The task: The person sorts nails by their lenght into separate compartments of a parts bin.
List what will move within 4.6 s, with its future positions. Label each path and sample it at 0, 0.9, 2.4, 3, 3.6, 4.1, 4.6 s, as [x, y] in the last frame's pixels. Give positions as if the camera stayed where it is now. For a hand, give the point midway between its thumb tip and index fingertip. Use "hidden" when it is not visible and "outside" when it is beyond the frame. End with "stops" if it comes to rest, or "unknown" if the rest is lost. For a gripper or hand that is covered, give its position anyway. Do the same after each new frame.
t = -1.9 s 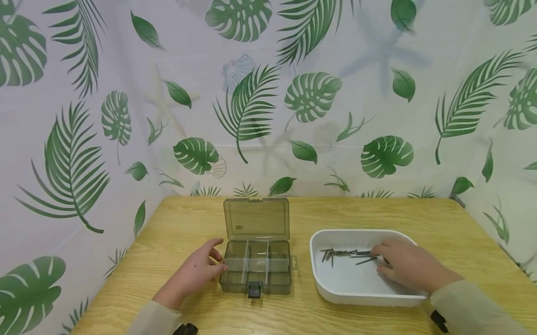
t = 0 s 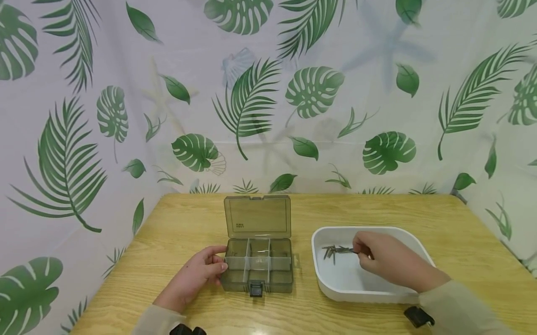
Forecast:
long dark nail: [351, 250] [291, 256] [278, 278] stops
right hand: [359, 247] [304, 251] [342, 247] [371, 257] [370, 258] [371, 259] [362, 252]

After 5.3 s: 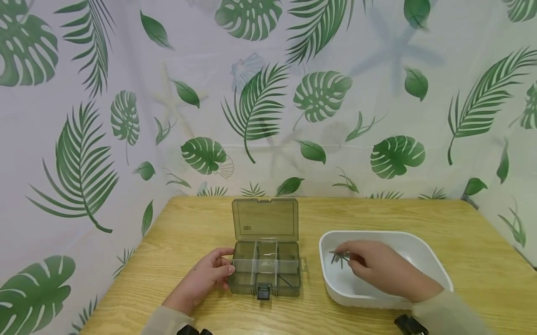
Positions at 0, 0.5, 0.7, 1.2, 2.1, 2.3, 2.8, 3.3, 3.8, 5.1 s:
long dark nail: [338, 253] [310, 260] [298, 261] [286, 266] [287, 281] stops
right hand: [342, 250] [312, 251] [303, 253] [293, 253] [310, 250] [320, 248] [365, 248] [375, 253] [376, 261] [369, 254]

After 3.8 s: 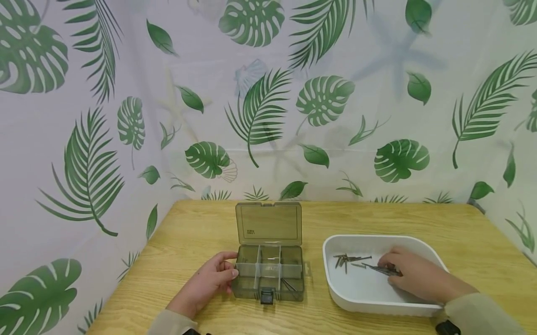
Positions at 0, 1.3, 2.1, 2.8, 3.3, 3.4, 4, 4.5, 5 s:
long dark nail: [382, 269] [376, 266] [333, 263] [293, 267] [288, 285] [288, 285] [288, 285] hidden hidden
right hand: [381, 266] [373, 258] [334, 254] [302, 259] [299, 258] [301, 257] [331, 254] [363, 262] [383, 269]

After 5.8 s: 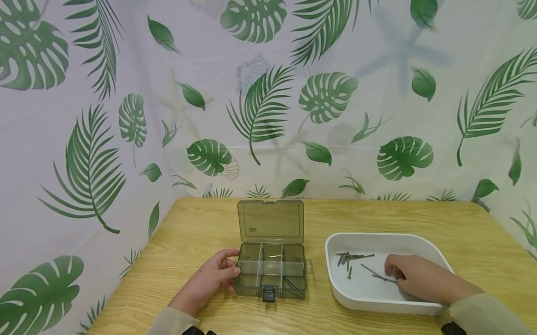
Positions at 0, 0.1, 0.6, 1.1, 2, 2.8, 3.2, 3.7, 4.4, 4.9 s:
long dark nail: [392, 280] [392, 280] [391, 278] [378, 264] [317, 262] [291, 264] [291, 283] [291, 283] [291, 283] hidden
right hand: [389, 269] [390, 269] [389, 269] [373, 259] [318, 254] [294, 254] [297, 254] [320, 253] [377, 261] [378, 270]

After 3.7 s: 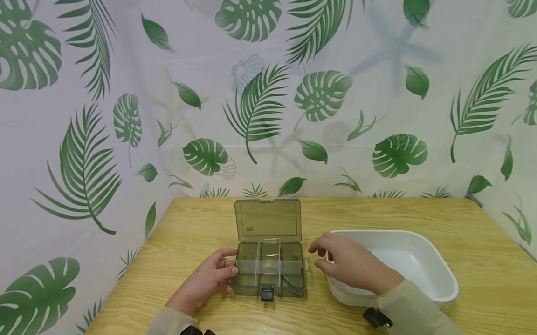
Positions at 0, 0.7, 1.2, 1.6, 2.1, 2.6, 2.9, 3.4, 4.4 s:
long dark nail: [366, 266] [366, 266] [366, 266] [368, 273] [367, 260] [349, 253] [321, 248] [295, 248] [287, 258]
right hand: [317, 250] [373, 258] [374, 266] [378, 265] [373, 256] [354, 251] [330, 245] [306, 244] [307, 240]

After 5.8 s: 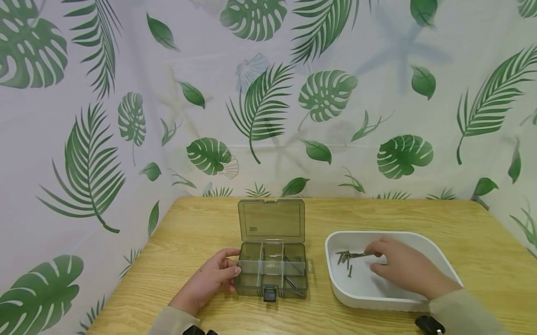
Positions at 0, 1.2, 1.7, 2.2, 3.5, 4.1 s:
long dark nail: hidden [383, 274] [374, 260] [347, 248] [295, 245] [293, 258]
right hand: [367, 254] [389, 267] [379, 257] [355, 244] [305, 240] [318, 240]

